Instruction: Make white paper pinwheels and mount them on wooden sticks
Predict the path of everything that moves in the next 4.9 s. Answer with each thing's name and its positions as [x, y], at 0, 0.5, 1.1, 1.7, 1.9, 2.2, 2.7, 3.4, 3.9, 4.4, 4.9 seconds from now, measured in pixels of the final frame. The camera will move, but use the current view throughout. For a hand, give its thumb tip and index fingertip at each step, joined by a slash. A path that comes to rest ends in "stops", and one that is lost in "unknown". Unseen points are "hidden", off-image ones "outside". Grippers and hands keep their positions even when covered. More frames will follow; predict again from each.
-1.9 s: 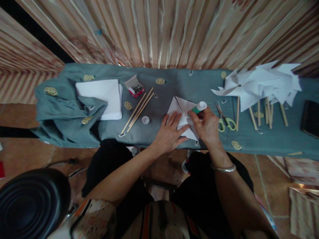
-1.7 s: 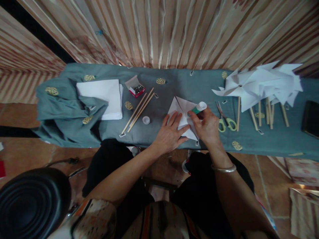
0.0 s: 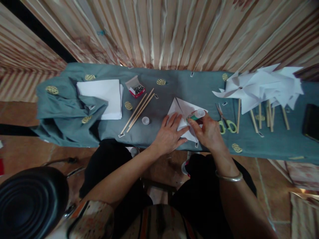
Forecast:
green and white glue stick: [195, 117] [196, 117] [198, 114] [196, 112] [196, 111] [194, 111] [208, 112] [208, 112] [182, 120] [180, 123] [178, 124]
translucent white glue stick cap: [146, 121] [146, 121] [146, 121] [146, 121] [146, 121] [146, 121] [146, 121] [145, 121] [154, 118] [161, 121] [163, 122]
left hand: [187, 141]/[189, 127] [187, 141]/[189, 127] [187, 141]/[189, 127] [187, 141]/[189, 127] [187, 141]/[189, 127] [187, 141]/[189, 127] [187, 141]/[189, 127] [150, 123]/[149, 109] [156, 121]/[159, 116] [164, 125]/[165, 117] [165, 125]/[167, 118]
right hand: [188, 119]/[192, 117] [190, 119]/[194, 116] [191, 117]/[194, 114] [189, 114]/[193, 113] [188, 113]/[192, 113] [188, 114]/[192, 113] [204, 111]/[202, 112] [211, 112]/[207, 110] [184, 124]/[184, 116] [179, 127]/[180, 119] [177, 128]/[178, 121]

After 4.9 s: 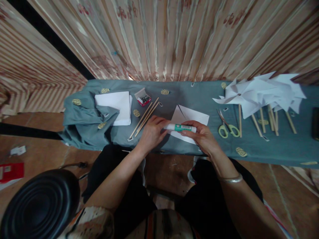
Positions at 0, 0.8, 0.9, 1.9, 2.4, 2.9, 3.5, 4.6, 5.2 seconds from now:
white paper square with diagonal cuts (pinwheel): [187, 122] [187, 122] [187, 122] [193, 120] [191, 116] stops
green and white glue stick: [181, 128] [165, 119] [161, 118] stops
translucent white glue stick cap: [168, 127] [156, 124] [153, 123] stops
left hand: [170, 129]/[171, 123] [162, 125]/[160, 122] [159, 124]/[157, 122] [188, 137]/[188, 136] [187, 134]/[189, 130] [186, 135]/[189, 134] stops
right hand: [180, 132]/[182, 125] [185, 126]/[184, 119] [188, 124]/[187, 118] [204, 134]/[195, 128] [194, 130]/[194, 130] [194, 129]/[193, 128] [194, 129]/[191, 129] [193, 133]/[185, 123] [200, 128]/[195, 114]

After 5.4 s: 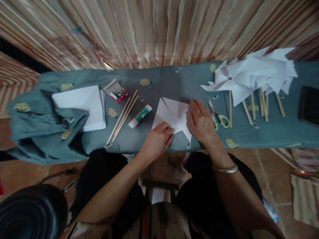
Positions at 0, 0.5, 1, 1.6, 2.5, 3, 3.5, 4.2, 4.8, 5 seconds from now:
white paper square with diagonal cuts (pinwheel): [174, 116] [176, 118] [176, 121] [181, 120] [180, 120] [186, 123] [182, 121] [183, 123] [180, 122] [179, 122]
left hand: [172, 135]/[174, 133] [170, 136]/[174, 131] [168, 135]/[175, 129] [182, 145]/[183, 138] [183, 143]/[182, 142] [178, 142]/[180, 142] [178, 142]/[181, 138] [176, 141]/[179, 142] [176, 143]/[182, 138] [176, 141]/[181, 138]
right hand: [189, 113]/[190, 101] [192, 112]/[192, 110] [190, 115]/[193, 111] [200, 120]/[200, 117] [201, 123]/[202, 120] [206, 119]/[202, 115] [194, 137]/[186, 131] [190, 140]/[188, 138] [185, 133]/[183, 134] [185, 132]/[183, 134]

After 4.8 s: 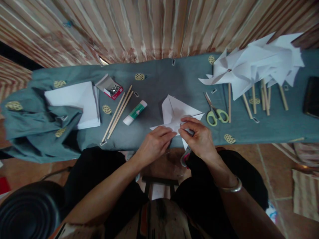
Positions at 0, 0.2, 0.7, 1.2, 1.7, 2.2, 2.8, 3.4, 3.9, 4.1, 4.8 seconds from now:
left hand: [171, 139]/[178, 135] [171, 138]/[177, 135] [172, 136]/[178, 134] [171, 136]/[177, 133] [170, 135]/[177, 133] [172, 136]/[177, 134] [171, 136]/[174, 133] [169, 135]/[173, 131] [170, 133]/[174, 126] [178, 143]/[177, 136] [164, 140]/[168, 137]
right hand: [181, 129]/[179, 130] [181, 129]/[179, 131] [182, 129]/[179, 131] [182, 129]/[178, 127] [183, 130]/[173, 125] [179, 131]/[171, 124] [183, 128]/[174, 122] [196, 113]/[194, 106] [195, 123]/[194, 117] [194, 122]/[195, 116] [193, 135]/[185, 125]

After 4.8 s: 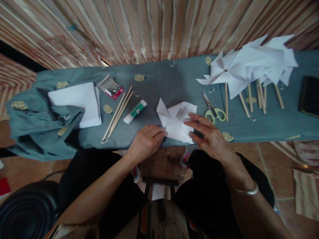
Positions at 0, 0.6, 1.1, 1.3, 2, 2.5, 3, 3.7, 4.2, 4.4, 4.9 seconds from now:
left hand: [163, 137]/[167, 135] [171, 142]/[174, 135] [172, 139]/[178, 137] [172, 139]/[179, 137] [173, 138]/[177, 136] [172, 137]/[177, 135] [172, 136]/[177, 134] [171, 135]/[178, 133] [171, 135]/[178, 133] [171, 135]/[177, 133] [170, 138]/[175, 134]
right hand: [192, 132]/[184, 123] [183, 136]/[179, 135] [179, 130]/[178, 130] [178, 128]/[178, 127] [178, 125]/[177, 125] [179, 126]/[177, 125] [178, 127]/[177, 126] [181, 127]/[174, 123] [181, 130]/[170, 121] stops

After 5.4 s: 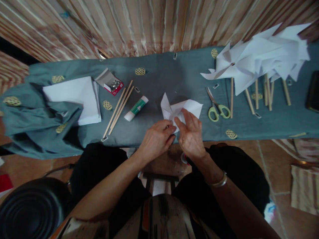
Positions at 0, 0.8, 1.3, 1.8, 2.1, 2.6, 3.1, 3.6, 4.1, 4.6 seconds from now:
left hand: [173, 136]/[175, 132] [173, 134]/[175, 128] [164, 124]/[169, 119] [181, 136]/[179, 134] [177, 136]/[177, 136] [172, 138]/[173, 136] [173, 139]/[175, 134] [174, 138]/[180, 132] [174, 138]/[181, 132] [176, 140]/[183, 135]
right hand: [179, 129]/[171, 119] [191, 109]/[191, 97] [196, 116]/[195, 107] [197, 117]/[197, 107] [199, 118]/[197, 108] [193, 131]/[186, 124] [187, 126]/[183, 127] [183, 124]/[181, 126] [184, 126]/[180, 127] [186, 122]/[183, 125]

